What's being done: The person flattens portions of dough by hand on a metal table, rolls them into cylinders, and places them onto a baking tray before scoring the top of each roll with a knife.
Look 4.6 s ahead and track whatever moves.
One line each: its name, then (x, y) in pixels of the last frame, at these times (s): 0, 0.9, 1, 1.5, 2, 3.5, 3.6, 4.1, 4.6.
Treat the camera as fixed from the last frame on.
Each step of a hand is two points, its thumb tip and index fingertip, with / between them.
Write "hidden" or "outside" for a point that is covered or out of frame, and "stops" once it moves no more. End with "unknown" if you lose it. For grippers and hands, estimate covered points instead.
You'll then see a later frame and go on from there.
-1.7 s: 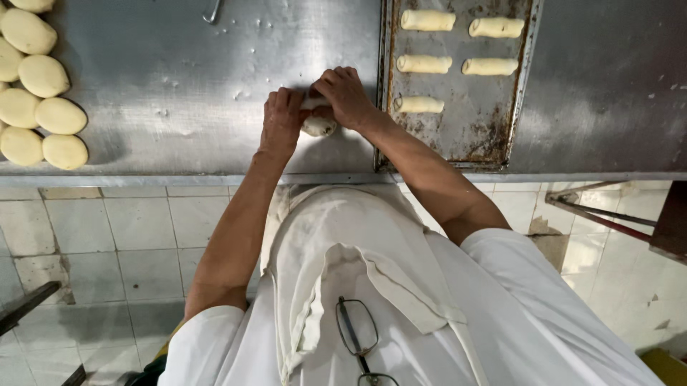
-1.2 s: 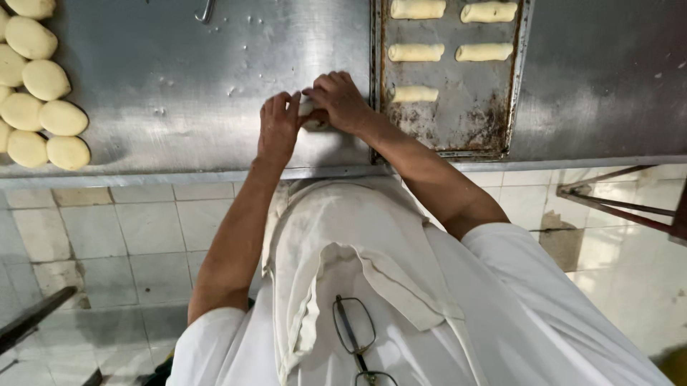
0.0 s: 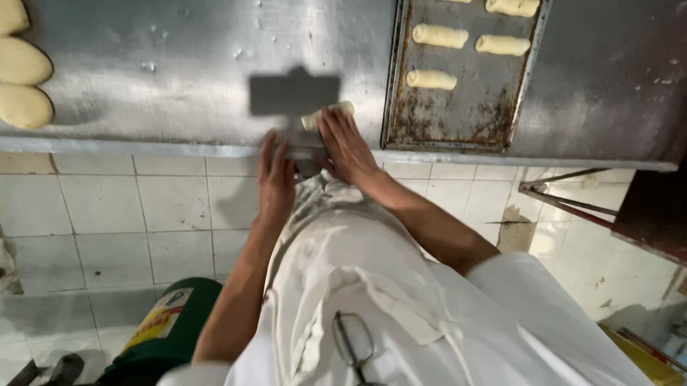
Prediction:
pale dough piece: (327, 116) (324, 156) (313, 182) (400, 140) outside stops
pale dough piece: hidden hidden hidden hidden hidden hidden (325, 3) (241, 53) (248, 19)
left hand: (289, 162)/(288, 143) (323, 170)/(318, 152) (317, 194)/(311, 176) (394, 153)/(394, 136) (395, 142)/(392, 120) unknown
right hand: (314, 153)/(319, 114) (341, 165)/(336, 144) (336, 188)/(332, 169) (410, 151)/(414, 135) (442, 142)/(447, 124) (638, 185)/(640, 179) (645, 134)/(654, 123) (298, 65)/(298, 48) outside

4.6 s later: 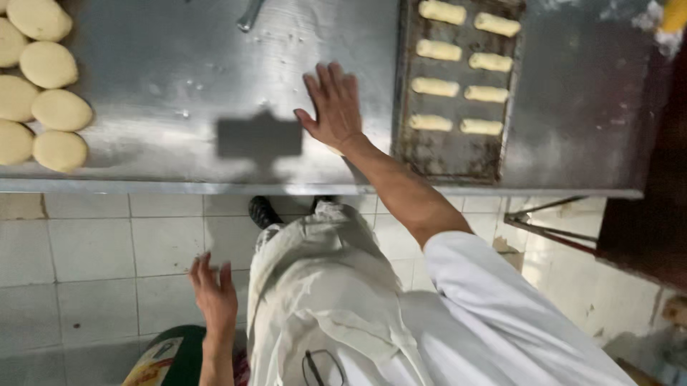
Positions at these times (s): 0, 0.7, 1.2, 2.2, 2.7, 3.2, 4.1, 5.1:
pale dough piece: (332, 168) (337, 126) (323, 125) (358, 124) (370, 122) (374, 235) (335, 164) (354, 194)
left hand: (228, 263)/(210, 251) (206, 270)/(190, 265) (204, 272)/(192, 265) (307, 205)/(307, 191) (365, 182)/(371, 166) (364, 276)/(368, 262) (326, 197)/(326, 186) (342, 179)/(340, 168)
right hand: (300, 108)/(312, 72) (288, 79)/(308, 33) (293, 108)/(308, 66) (377, 150)/(375, 136) (393, 172)/(387, 159) (371, 274)/(367, 257) (359, 167)/(355, 155) (347, 177)/(352, 166)

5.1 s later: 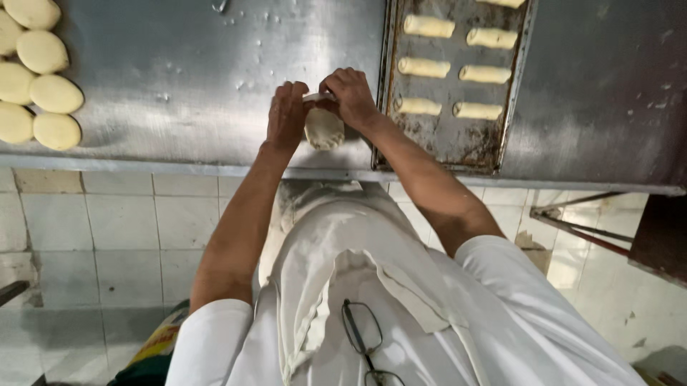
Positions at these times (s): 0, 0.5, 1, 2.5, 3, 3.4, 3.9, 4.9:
pale dough piece: (323, 122) (318, 118) (319, 113) (320, 102) (325, 103) (328, 104) (357, 142) (371, 138)
left hand: (310, 104)/(308, 91) (307, 110)/(304, 88) (308, 114)/(305, 91) (306, 109)/(311, 99) (247, 159)/(237, 139) (310, 134)/(303, 106) (332, 149)/(332, 130) (338, 131)/(338, 113)
right hand: (317, 104)/(322, 92) (317, 107)/(319, 89) (316, 113)/(315, 94) (347, 114)/(330, 91) (283, 41)/outside (320, 135)/(325, 98) (357, 149)/(362, 130) (394, 136)/(399, 116)

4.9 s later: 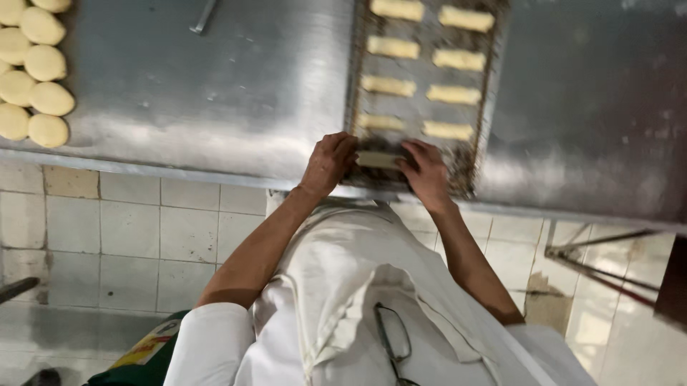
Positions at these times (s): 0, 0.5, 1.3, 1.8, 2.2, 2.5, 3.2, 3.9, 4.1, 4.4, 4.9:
pale dough piece: (378, 160) (434, 103) stops
pale dough piece: hidden outside (304, 73) (356, 69) (359, 73) (356, 68) (344, 61) (333, 81) (339, 83) (330, 76) (353, 110)
left hand: (348, 155)/(349, 138) outside (285, 70)/(267, 43) (264, 150)/(253, 135) (243, 159)/(235, 147) (246, 156)/(239, 146) (252, 147)/(247, 133) (334, 132)/(334, 110) (337, 130)/(338, 107) (333, 134)/(331, 111) (341, 82)/(342, 69)
right hand: (399, 162)/(404, 144) (352, 126)/(352, 112) (306, 73)/(318, 68) (330, 43)/(337, 4) (326, 32)/outside (320, 25)/outside (326, 56)/(338, 22) (353, 124)/(348, 108) (353, 120)/(348, 106) (344, 135)/(341, 117) (350, 79)/(350, 69)

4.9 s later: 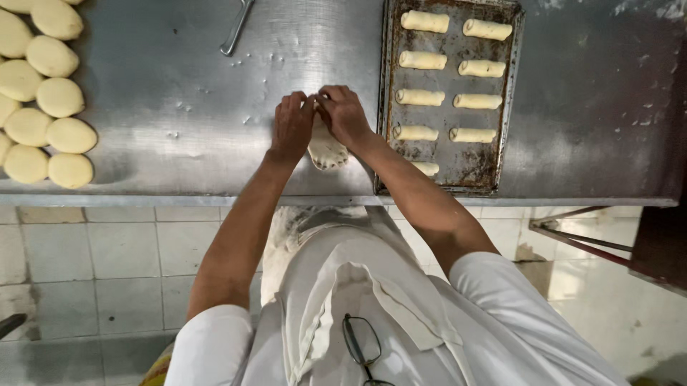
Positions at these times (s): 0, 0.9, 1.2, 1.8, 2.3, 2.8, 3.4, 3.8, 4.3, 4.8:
pale dough piece: (325, 139) (326, 134) (326, 131) (317, 121) (310, 121) (310, 125) (314, 127) (324, 88) (331, 129) (341, 209)
left hand: (310, 111)/(310, 97) (313, 122)/(308, 103) (314, 122)/(309, 103) (311, 123)/(305, 100) (308, 129)/(305, 108) (303, 138)/(301, 114) (300, 140)/(301, 118) (280, 164)/(269, 142) (322, 156)/(316, 128) (311, 213)/(309, 193)
right hand: (319, 107)/(318, 96) (322, 120)/(321, 99) (323, 123)/(325, 102) (320, 125)/(319, 106) (315, 128)/(313, 107) (314, 136)/(309, 114) (330, 136)/(317, 119) (296, 104)/(313, 64) (334, 150)/(336, 117) (334, 210)/(336, 189)

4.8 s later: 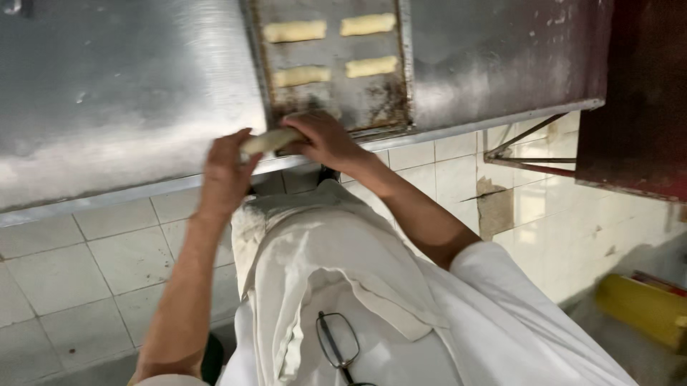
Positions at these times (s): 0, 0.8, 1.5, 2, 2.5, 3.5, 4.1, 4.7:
pale dough piece: (270, 140) (304, 106) (349, 67) stops
worn metal baking tray: (328, 30) (328, 30) (282, 17) outside stops
long metal knife: (12, 5) (12, 5) (12, 5) outside outside outside outside outside
left hand: (260, 157)/(249, 134) (286, 121)/(286, 105) (230, 135)/(230, 131) outside (167, 47)/(171, 47) outside outside outside
right hand: (288, 150)/(284, 126) (322, 118)/(320, 101) (392, 83)/(392, 75) (448, 40)/(451, 26) (315, 29)/(312, 11) outside (295, 18)/outside (303, 23)/outside

